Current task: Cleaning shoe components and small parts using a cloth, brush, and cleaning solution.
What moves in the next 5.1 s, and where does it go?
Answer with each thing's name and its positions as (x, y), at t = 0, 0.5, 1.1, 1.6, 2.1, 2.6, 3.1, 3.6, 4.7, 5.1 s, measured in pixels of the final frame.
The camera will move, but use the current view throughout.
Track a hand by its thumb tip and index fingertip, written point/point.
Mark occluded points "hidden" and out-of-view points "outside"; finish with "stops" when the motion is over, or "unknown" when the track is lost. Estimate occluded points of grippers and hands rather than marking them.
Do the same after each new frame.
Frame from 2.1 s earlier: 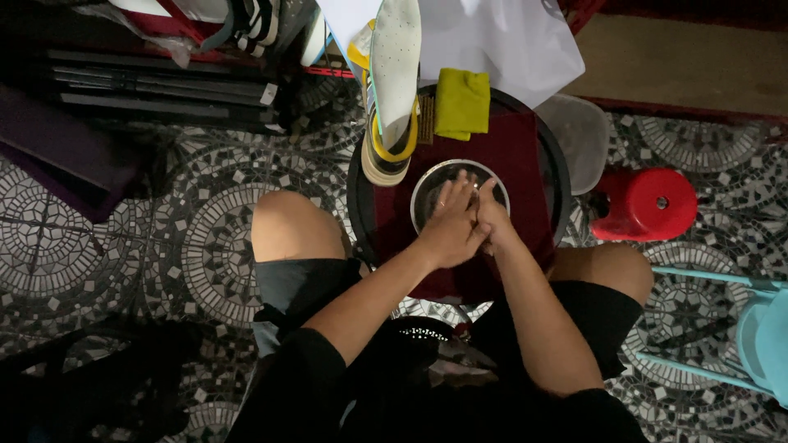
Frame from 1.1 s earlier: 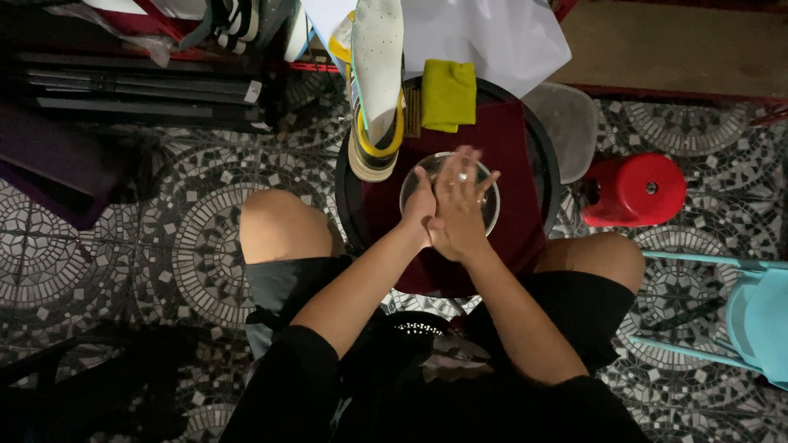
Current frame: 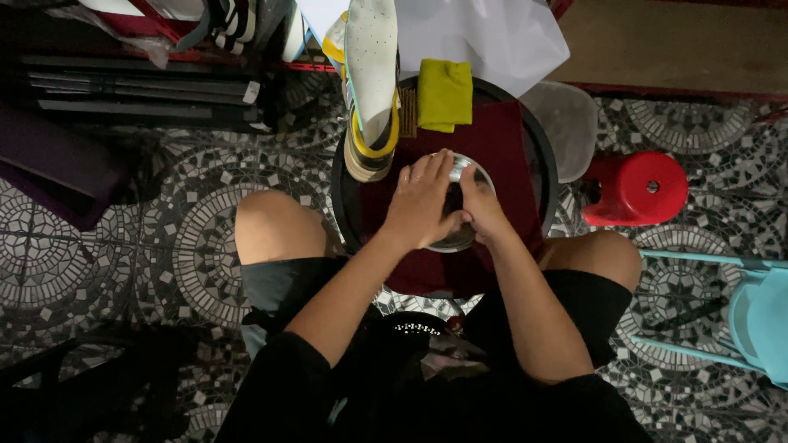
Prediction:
black shoelace: hidden (436, 193) (447, 201) (445, 195) (448, 189) (455, 183) (436, 197) (437, 191) (453, 192) (459, 193)
black shoelace: hidden (436, 193) (447, 201) (445, 195) (448, 189) (455, 183) (436, 197) (437, 191) (453, 192) (459, 193)
left hand: (468, 214)/(450, 155) (408, 167)/(423, 166) (434, 201)/(434, 189) (430, 200)/(430, 181) (440, 191)/(437, 176) (428, 178)/(438, 178) (414, 168)/(434, 175) (406, 168)/(447, 182) (440, 150)/(460, 182) (456, 169)/(462, 179)
right hand: (465, 160)/(450, 201) (443, 174)/(440, 193) (442, 207)/(444, 185) (448, 200)/(440, 174) (450, 199)/(449, 176) (444, 170)/(440, 188) (441, 168)/(440, 195) (444, 167)/(444, 199) (470, 203)/(445, 160) (479, 172)/(444, 173)

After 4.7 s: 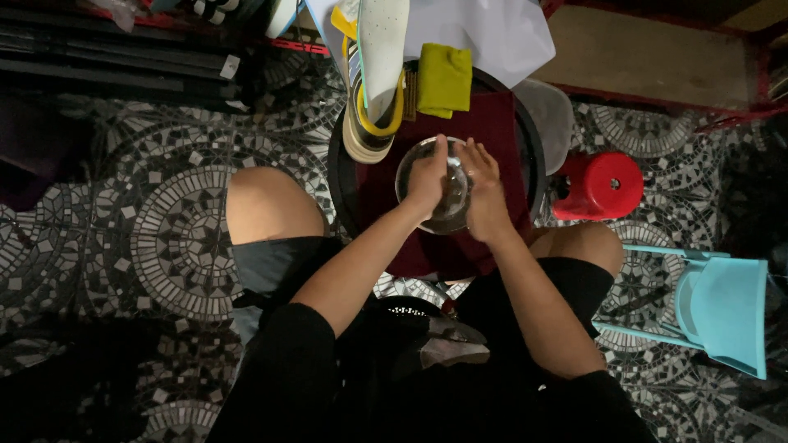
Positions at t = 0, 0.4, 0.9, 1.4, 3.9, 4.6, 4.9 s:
steel bowl: (443, 185) (443, 185) (443, 185) (443, 185) (443, 185) (435, 185) (461, 169)
black shoelace: (455, 179) (461, 179) (465, 182) (457, 181) (649, 89) (604, 155) outside
black shoelace: (455, 179) (461, 179) (464, 182) (457, 181) hidden (516, 127) (516, 127)
left hand: (450, 134)/(462, 169) (460, 155)/(462, 167) (466, 172)/(468, 157) (451, 205)/(465, 154) (581, 184)/(610, 145) outside outside
right hand: (482, 186)/(455, 145) (487, 157)/(448, 160) (479, 134)/(453, 155) (475, 135)/(464, 162) outside/(710, 66) (469, 171)/(471, 165) (500, 159)/(501, 154)

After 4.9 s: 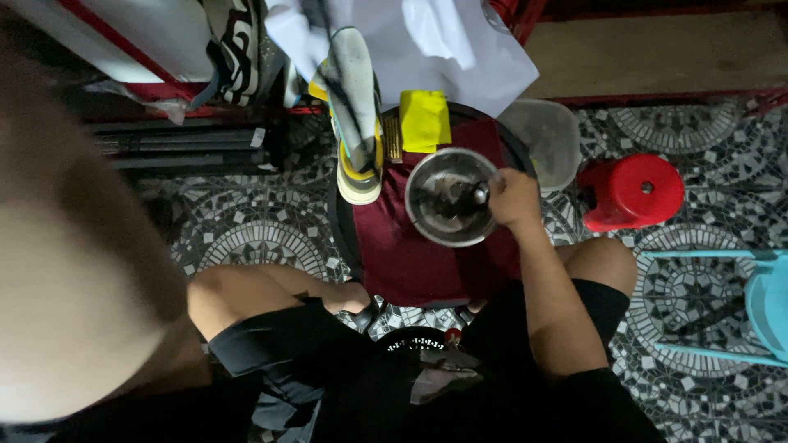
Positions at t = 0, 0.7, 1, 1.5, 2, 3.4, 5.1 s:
steel bowl: (454, 197) (491, 145) stops
black shoelace: (337, 86) outside (543, 85) (436, 244) (448, 230) (359, 198) (380, 141)
left hand: (528, 80)/(548, 58) (639, 30)/(648, 25) (644, 79)/(654, 76) (404, 248)/(380, 280) (456, 249)/(455, 221) (139, 127)/(149, 148) (28, 158)/(32, 149)
right hand: (490, 182)/(494, 177) (519, 146)/(543, 146) (554, 211)/(526, 188) (487, 225)/(486, 220) (472, 229)/(467, 224) (483, 230)/(476, 241) (438, 256)/(432, 257)

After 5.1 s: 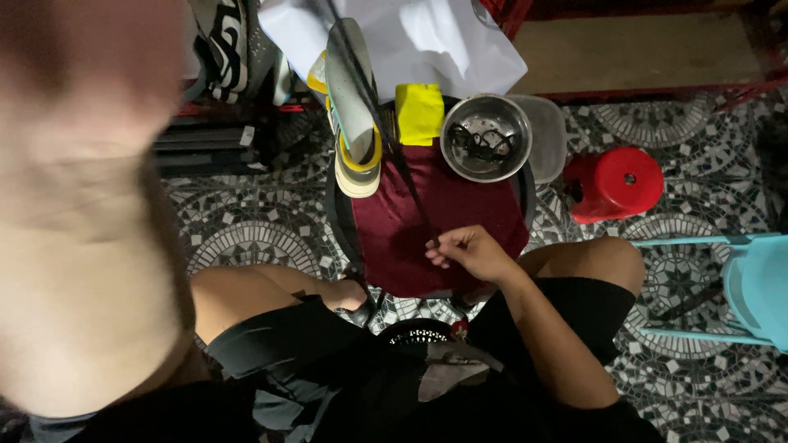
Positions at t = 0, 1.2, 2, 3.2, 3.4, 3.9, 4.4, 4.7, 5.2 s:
black shoelace: (384, 129) (494, 174) (412, 227) (412, 242) (415, 239) (460, 251) (424, 224) (415, 233) (424, 232)
wooden scrub brush: (389, 130) (389, 130) (389, 130) (478, 236) (504, 220) (504, 232) (513, 213) (486, 218) (518, 209)
left hand: (27, 142)/(31, 133) (350, 202)/(354, 207) (377, 249)/(374, 249) (378, 246)/(368, 248) (382, 244)/(381, 243) (476, 250)/(480, 239) (362, 228)/(364, 227) (346, 233)/(348, 234) (371, 228)/(345, 209)
right hand: (438, 246)/(433, 247) (696, 126)/(683, 124) (403, 129)/(411, 123) (483, 248)/(460, 224) (511, 230)/(477, 214) (518, 230)/(489, 223) (515, 196)/(499, 202) (463, 213)/(483, 219) (549, 201)/(510, 203)

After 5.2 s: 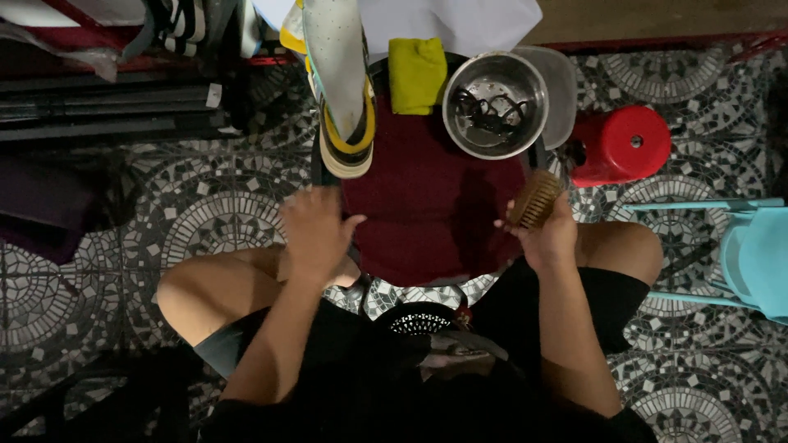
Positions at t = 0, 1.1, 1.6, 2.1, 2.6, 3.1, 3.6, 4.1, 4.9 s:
black shoelace: (425, 221) (494, 218) (439, 219) (474, 209) (441, 215) (429, 217) (442, 215) stops
wooden scrub brush: (534, 201) (568, 194) (566, 193) (557, 183) (485, 202) (447, 218) (496, 196) (466, 199) (486, 200)
left hand: (364, 216)/(334, 195) (484, 217)/(469, 215) (516, 190)/(512, 190) (472, 204)/(472, 189) (421, 216)/(425, 218) stops
right hand: (567, 188)/(522, 188) (587, 191)/(554, 188) (584, 187)/(555, 182) (557, 187)/(571, 187) (475, 206)/(491, 193) (441, 226)/(451, 220) (490, 203)/(502, 199) (460, 209)/(472, 200) (478, 211)/(486, 207)

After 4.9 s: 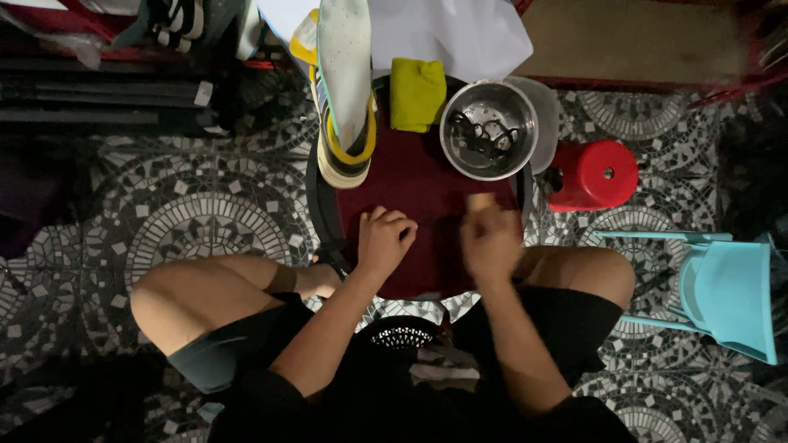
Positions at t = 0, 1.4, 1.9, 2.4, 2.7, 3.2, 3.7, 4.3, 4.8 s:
black shoelace: (433, 223) (424, 225) (435, 221) (438, 220) (430, 222) (413, 222) (437, 226) (448, 223) (432, 229)
wooden scrub brush: (481, 214) (450, 217) (492, 211) (502, 211) (462, 218) (558, 212) (570, 206) (554, 199) (576, 188)
left hand: (414, 225)/(414, 228) (413, 222)/(413, 226) (413, 224)/(414, 228) (413, 225)/(414, 228) (413, 225)/(414, 227) (478, 217)/(479, 208) (517, 209)/(522, 205) (437, 253)/(424, 229) (366, 255)/(355, 248)
right hand: (471, 224)/(478, 220) (443, 224)/(453, 220) (480, 225)/(491, 222) (492, 217)/(502, 213) (453, 226)/(462, 223) (560, 204)/(574, 202) (574, 207)/(586, 200) (558, 198)/(574, 194) (549, 196)/(571, 186)

